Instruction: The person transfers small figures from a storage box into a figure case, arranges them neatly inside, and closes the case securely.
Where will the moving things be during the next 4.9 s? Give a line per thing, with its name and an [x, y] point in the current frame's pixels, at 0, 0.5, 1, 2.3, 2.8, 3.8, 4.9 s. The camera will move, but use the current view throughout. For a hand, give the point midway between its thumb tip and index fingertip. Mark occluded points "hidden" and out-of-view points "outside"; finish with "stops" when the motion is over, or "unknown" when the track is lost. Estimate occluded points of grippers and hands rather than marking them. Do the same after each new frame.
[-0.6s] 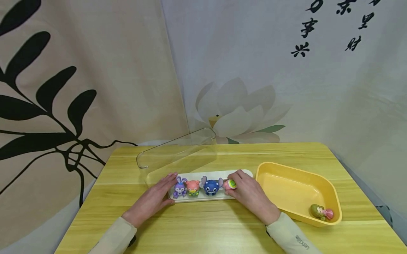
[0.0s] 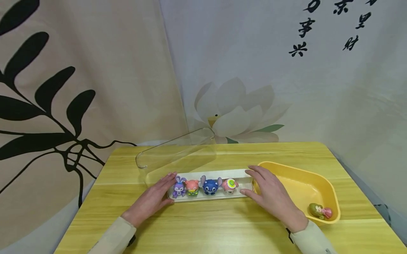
olive-haired doll in pink dress: [320, 211] [320, 211] [320, 211] hidden hidden [314, 205] [311, 205]
right hand: [240, 182] [264, 179] [264, 197] [296, 195] [299, 202] [305, 207] [299, 193]

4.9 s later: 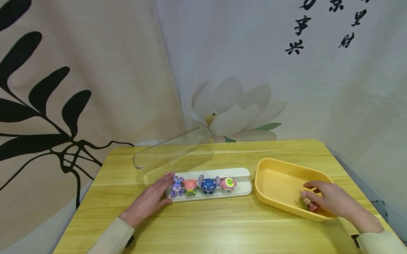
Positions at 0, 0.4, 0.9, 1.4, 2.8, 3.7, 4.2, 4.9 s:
olive-haired doll in pink dress: [309, 202] [308, 202] [306, 200] [301, 194] [258, 180] [245, 180] [243, 182] [243, 183]
right hand: [297, 190] [295, 196] [295, 198] [291, 194] [251, 178] [239, 179] [239, 181] [237, 185]

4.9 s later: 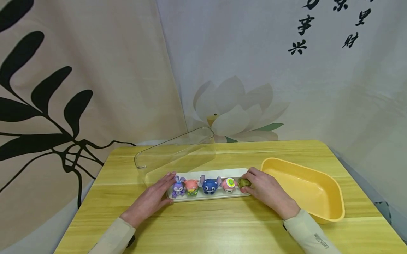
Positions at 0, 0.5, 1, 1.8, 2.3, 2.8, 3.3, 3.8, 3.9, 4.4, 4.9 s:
clear plastic case lid: [176, 155] [176, 155] [176, 155] [176, 155] [176, 155] [176, 155] [176, 155] [176, 152] [177, 150] [182, 144] [193, 147]
left hand: [171, 190] [172, 189] [163, 181] [141, 163] [138, 159] [139, 161] [140, 160] [138, 154] [139, 152] [139, 145] [146, 146]
right hand: [238, 186] [241, 175] [241, 164] [219, 144] [208, 136] [205, 130] [204, 130] [209, 128] [211, 127] [222, 126] [238, 135]

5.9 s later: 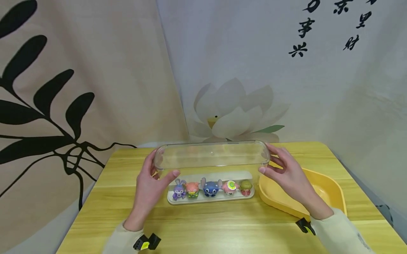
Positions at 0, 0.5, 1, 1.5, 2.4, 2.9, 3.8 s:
clear plastic case lid: [212, 164] [214, 170] [213, 172] [212, 171] [211, 176] stops
left hand: [164, 159] [169, 165] [169, 166] [170, 166] [169, 169] [170, 171] [170, 173]
right hand: [258, 156] [258, 163] [256, 164] [254, 162] [250, 167] stops

